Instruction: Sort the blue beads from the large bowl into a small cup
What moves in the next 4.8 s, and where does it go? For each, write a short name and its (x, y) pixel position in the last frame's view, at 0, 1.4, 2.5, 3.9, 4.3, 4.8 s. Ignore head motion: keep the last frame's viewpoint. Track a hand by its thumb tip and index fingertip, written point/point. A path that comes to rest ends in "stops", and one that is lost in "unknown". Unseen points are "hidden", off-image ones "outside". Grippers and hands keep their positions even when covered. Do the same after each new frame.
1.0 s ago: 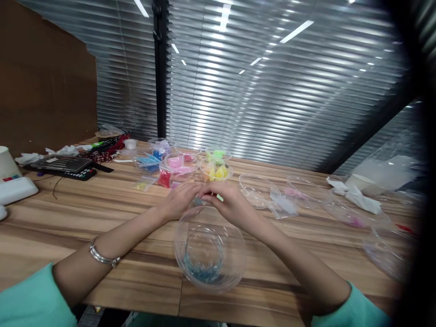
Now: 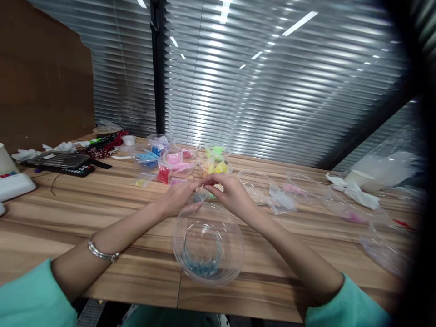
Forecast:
right hand: (206, 186)/(202, 185) (192, 239)/(193, 243) (192, 244)/(191, 247) (193, 224)/(192, 229) (207, 189)/(201, 189) (209, 189)/(207, 189)

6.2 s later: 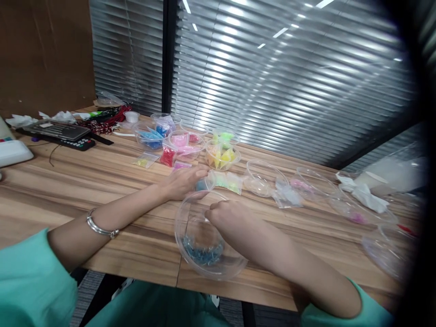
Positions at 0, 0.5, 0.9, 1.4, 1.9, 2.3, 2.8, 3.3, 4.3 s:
right hand: (225, 220)/(220, 235) (218, 213)/(213, 227) (218, 212)/(215, 227) (217, 211)/(213, 224) (217, 214)/(214, 227) (224, 211)/(219, 225) (213, 214)/(211, 224) (211, 205)/(209, 209) (218, 175)/(210, 174)

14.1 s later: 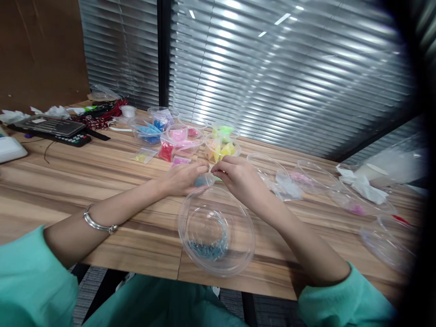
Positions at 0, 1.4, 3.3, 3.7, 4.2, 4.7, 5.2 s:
small clear bag of blue beads: (203, 179) (211, 169) (230, 178) (231, 175) (227, 176) (223, 178) (222, 178)
large clear bowl of blue beads: (216, 233) (216, 233) (204, 230) (208, 228) (215, 229) stops
left hand: (207, 187)/(211, 172) (206, 170)/(200, 152) (220, 217)/(222, 226) (224, 214)/(226, 223) (228, 168)/(223, 173) (224, 168)/(225, 169) (225, 170)/(234, 169)
right hand: (217, 170)/(213, 174) (212, 164)/(207, 159) (229, 174)/(234, 164) (229, 174)/(237, 163) (228, 175)/(237, 162) (221, 181)/(230, 160) (222, 181)/(230, 161)

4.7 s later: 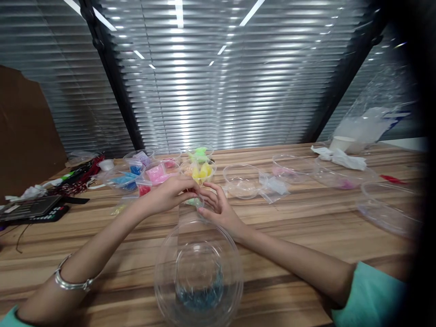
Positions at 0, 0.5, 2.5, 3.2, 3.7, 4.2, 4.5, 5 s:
left hand: (198, 196)/(201, 196) (200, 198)/(208, 194) (211, 242)/(212, 250) (203, 196)/(206, 197) (215, 259)/(220, 271) (215, 272)/(213, 284) (211, 276)/(211, 285) unknown

